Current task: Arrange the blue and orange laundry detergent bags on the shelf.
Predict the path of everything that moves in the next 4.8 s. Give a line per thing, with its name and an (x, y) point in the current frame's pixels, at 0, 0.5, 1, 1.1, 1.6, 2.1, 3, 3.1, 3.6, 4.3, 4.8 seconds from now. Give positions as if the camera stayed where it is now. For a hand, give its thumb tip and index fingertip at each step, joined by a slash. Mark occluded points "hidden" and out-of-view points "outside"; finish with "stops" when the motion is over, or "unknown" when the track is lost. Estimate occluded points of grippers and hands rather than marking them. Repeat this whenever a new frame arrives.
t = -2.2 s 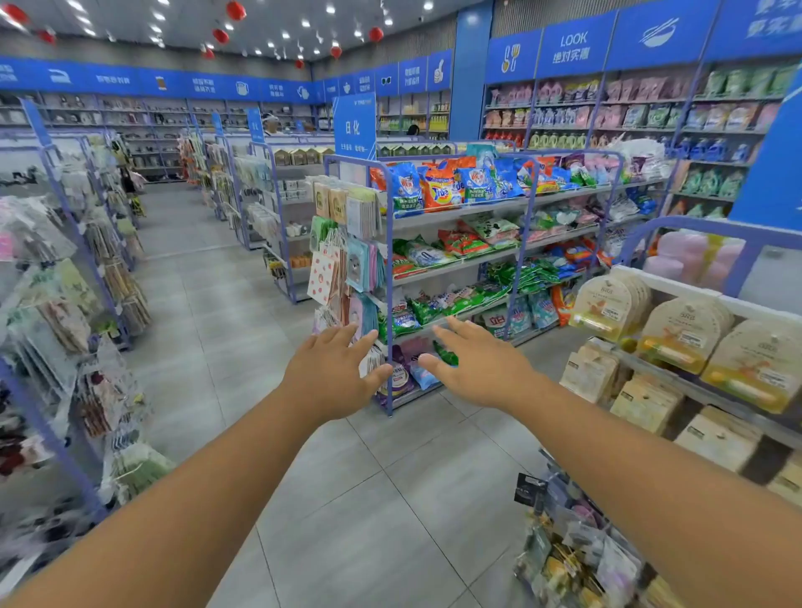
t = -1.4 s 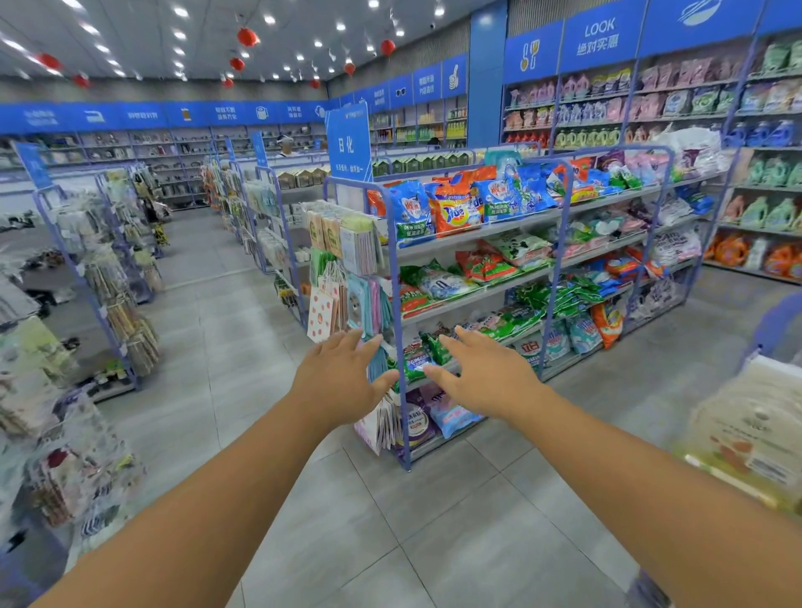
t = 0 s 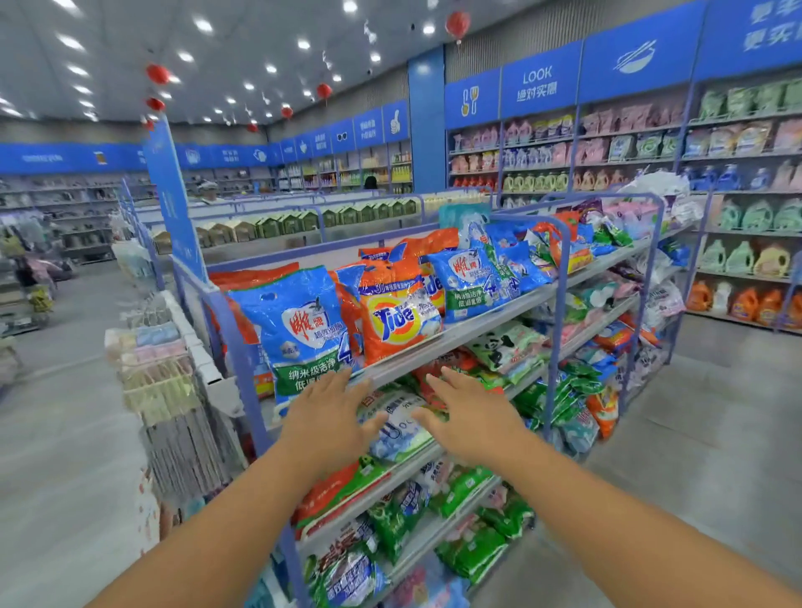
blue Diao detergent bag: (296, 332) (296, 332) (296, 332) (296, 332) (296, 332) (309, 327) (444, 247) (456, 236) (454, 254) stops
large orange Tide bag: (396, 313) (396, 313) (396, 313) (396, 313) (396, 313) (396, 313) (395, 304) (394, 305) (394, 304) (308, 328) (316, 324)
left hand: (386, 408)/(369, 366) (417, 335)/(396, 312) (405, 322)/(385, 299) (401, 321)/(382, 297) (337, 334)/(315, 319) (312, 340)/(291, 340) (394, 303)/(368, 312) (390, 305)/(363, 313) (380, 306)/(360, 307) (278, 326)/(258, 336) (346, 338)/(310, 326)
right hand: (411, 407)/(427, 368) (439, 330)/(440, 309) (409, 313)/(405, 290) (404, 314)/(399, 291) (367, 322)/(356, 312) (328, 330)/(322, 327) (455, 237)/(455, 245) (466, 228)/(473, 238) (462, 243)/(466, 247) (455, 240)/(465, 256) (456, 241)/(471, 257)

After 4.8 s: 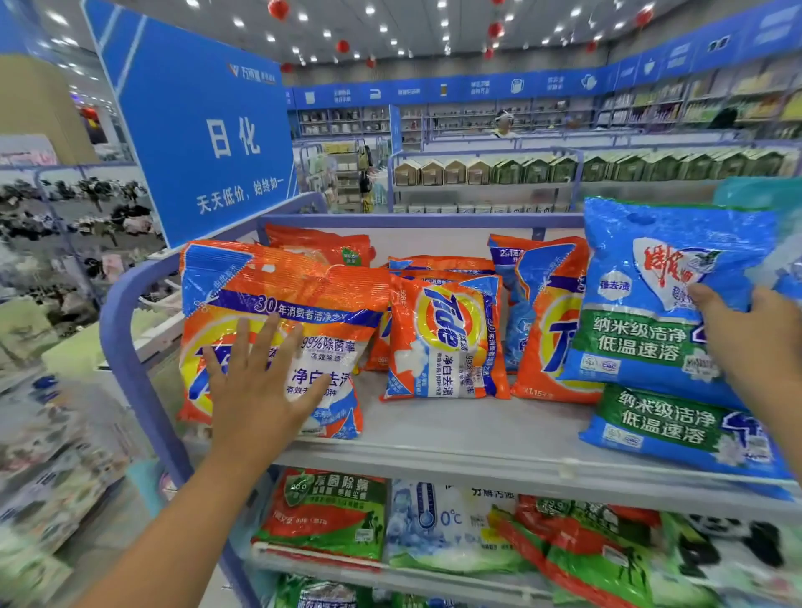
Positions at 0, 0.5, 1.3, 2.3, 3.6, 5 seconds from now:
blue Diao detergent bag: (664, 298) (669, 311) (662, 311) (653, 309) (673, 313) (751, 339)
large orange Tide bag: (551, 326) (551, 326) (551, 326) (551, 326) (467, 339) (429, 349)
left hand: (323, 380)/(297, 336) (478, 329)/(462, 267) (416, 296)/(392, 295) (515, 339)/(515, 324) (415, 316)/(400, 314) (684, 322)/(603, 339)
right hand: (695, 275)/(732, 326) (697, 298)/(739, 339) (696, 298)/(724, 335) (693, 301)/(713, 337) (721, 299)/(744, 339) (753, 335)/(783, 325)

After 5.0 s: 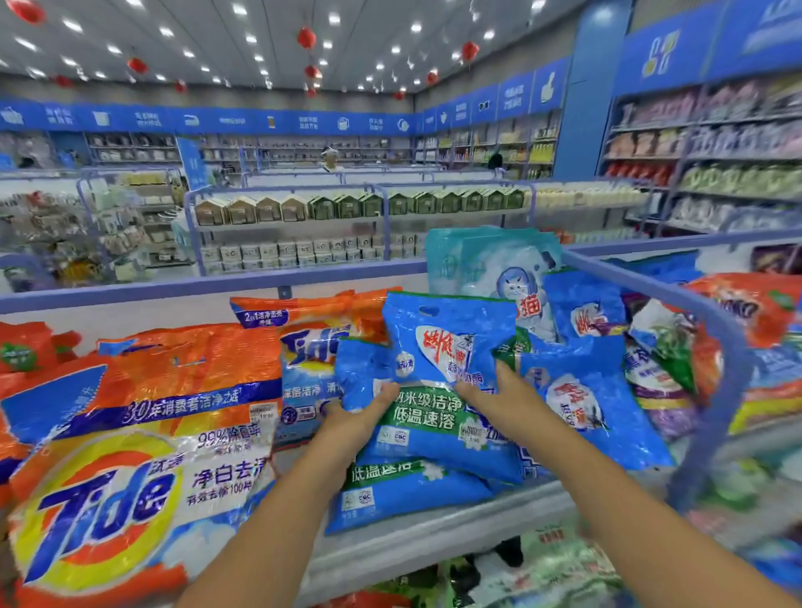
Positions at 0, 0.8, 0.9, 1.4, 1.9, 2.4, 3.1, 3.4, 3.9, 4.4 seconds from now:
blue Diao detergent bag: (445, 382) (424, 379) (424, 381) (437, 379) (435, 393) stops
blue Diao detergent bag: (579, 404) (561, 406) (557, 403) (563, 390) (561, 383) (552, 385) (586, 380) (571, 346) (611, 275) (761, 288)
blue Diao detergent bag: hidden hidden hidden hidden hidden hidden (502, 371) (524, 268) (502, 255) (656, 269)
left hand: (399, 373)/(357, 393) (416, 384)/(360, 353) (420, 386)/(361, 360) (490, 374)/(472, 333) (531, 334)/(528, 316) (525, 335)/(524, 333) (525, 337)/(497, 334) (500, 257)/(496, 280) (447, 217)/(449, 244) (558, 224)/(579, 247)
right hand: (453, 374)/(484, 354) (553, 371)/(607, 356) (552, 374)/(619, 352) (584, 334)/(578, 334) (563, 316)/(557, 299) (566, 403)/(569, 396) (623, 387)/(630, 379) (607, 356)/(613, 346) (634, 284)/(636, 277) (798, 290)/(787, 290)

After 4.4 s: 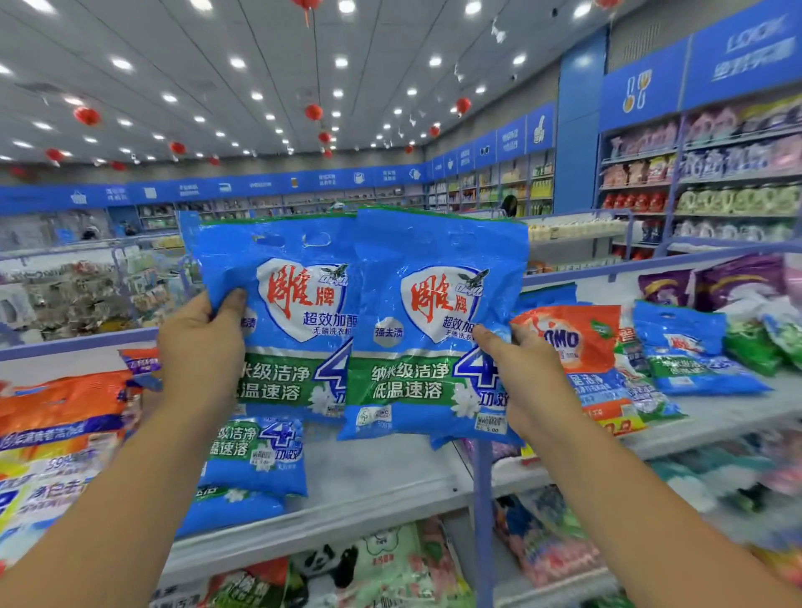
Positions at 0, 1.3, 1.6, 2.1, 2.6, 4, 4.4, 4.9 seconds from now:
blue Diao detergent bag: (257, 451) (257, 451) (257, 451) (257, 451) (257, 451) (257, 451) (251, 414) (308, 418)
blue Diao detergent bag: (228, 505) (228, 505) (228, 505) (228, 505) (228, 505) (228, 505) (228, 505) (209, 463)
blue Diao detergent bag: (432, 326) (764, 335) (757, 330) (722, 346) (734, 359) stops
blue Diao detergent bag: (282, 320) (648, 330) (658, 333) (648, 349) (665, 364) stops
left hand: (238, 289)/(251, 305) (611, 311)/(618, 319) (628, 317)/(641, 328) (627, 334)/(607, 346) (661, 349)/(640, 340) (289, 465)/(249, 431) (172, 444)/(159, 430) (223, 447)/(218, 448)
right hand: (470, 325)/(473, 326) (782, 331)/(774, 335) (771, 322)/(765, 324) (737, 331)/(733, 327) (688, 332)/(693, 316) (370, 452)/(362, 394) (248, 435)/(274, 411) (311, 431)/(322, 422)

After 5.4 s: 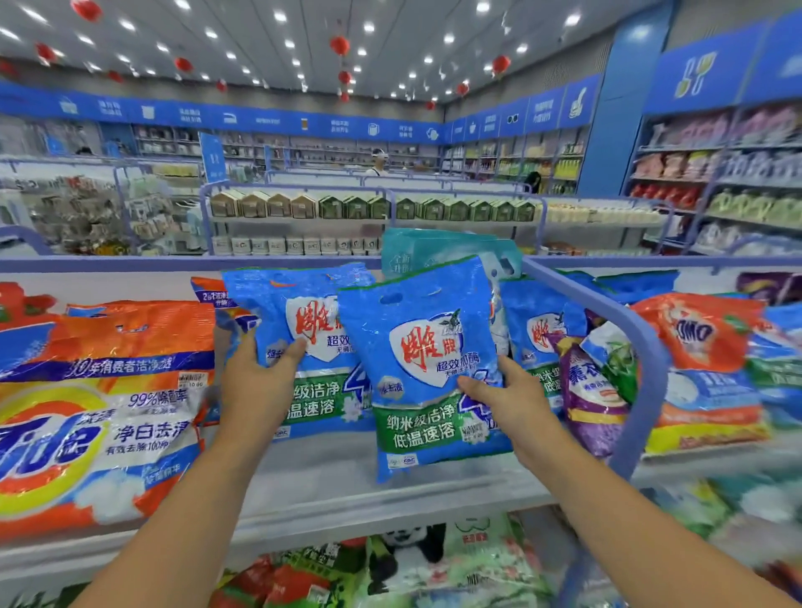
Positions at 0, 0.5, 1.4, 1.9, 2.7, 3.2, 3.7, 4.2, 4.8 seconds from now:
blue Diao detergent bag: (426, 364) (551, 376) outside outside (772, 324) (784, 329) (784, 329) (784, 329) hidden
blue Diao detergent bag: (305, 351) (398, 367) outside (794, 349) (728, 318) (769, 328) (769, 328) (769, 328) hidden
orange OMO detergent bag: (699, 370) (699, 370) (699, 370) (699, 370) (699, 370) (699, 370) (713, 371) (780, 323) (647, 257)
left hand: (301, 337)/(281, 321) (402, 353)/(368, 338) outside/(770, 330) outside/(750, 315) (747, 312)/(691, 311) (799, 347)/(774, 316) (713, 395)/(677, 394) outside/(727, 322) (606, 289)/(583, 284)
right hand: (458, 377)/(470, 350) (598, 401)/(599, 381) outside outside outside outside/(801, 322) (735, 379)/(720, 362) (791, 323)/(782, 312) (677, 302)/(654, 270)

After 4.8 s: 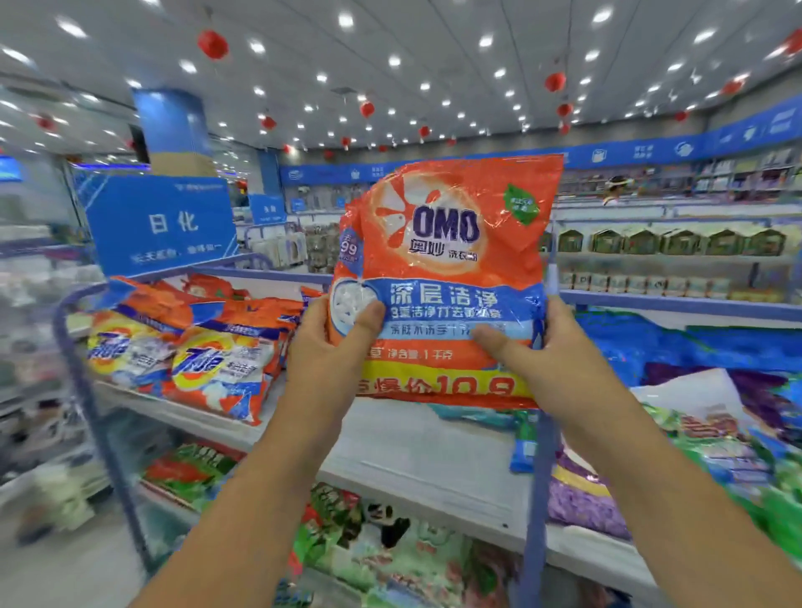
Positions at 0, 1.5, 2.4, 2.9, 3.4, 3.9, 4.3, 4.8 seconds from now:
large orange Tide bag: (226, 360) (226, 360) (232, 360) (288, 355) (372, 382) (373, 387) (336, 351) (282, 344)
orange OMO detergent bag: (445, 282) (325, 349) (282, 339) (303, 345) (320, 349) (266, 344) (234, 353) (232, 357)
left hand: (379, 303)/(369, 297) (296, 385)/(293, 362) (191, 370)/(196, 360) (240, 365)/(249, 356) (306, 369)/(307, 363) (232, 349)/(233, 337) (201, 350)/(200, 345) (108, 352)/(108, 346)
right hand: (472, 327)/(497, 298) (330, 383)/(348, 365) (211, 377)/(241, 370) (276, 386)/(308, 371) (351, 399)/(413, 388) (364, 406)/(398, 401) (336, 378)/(350, 369) (253, 364)/(274, 352)

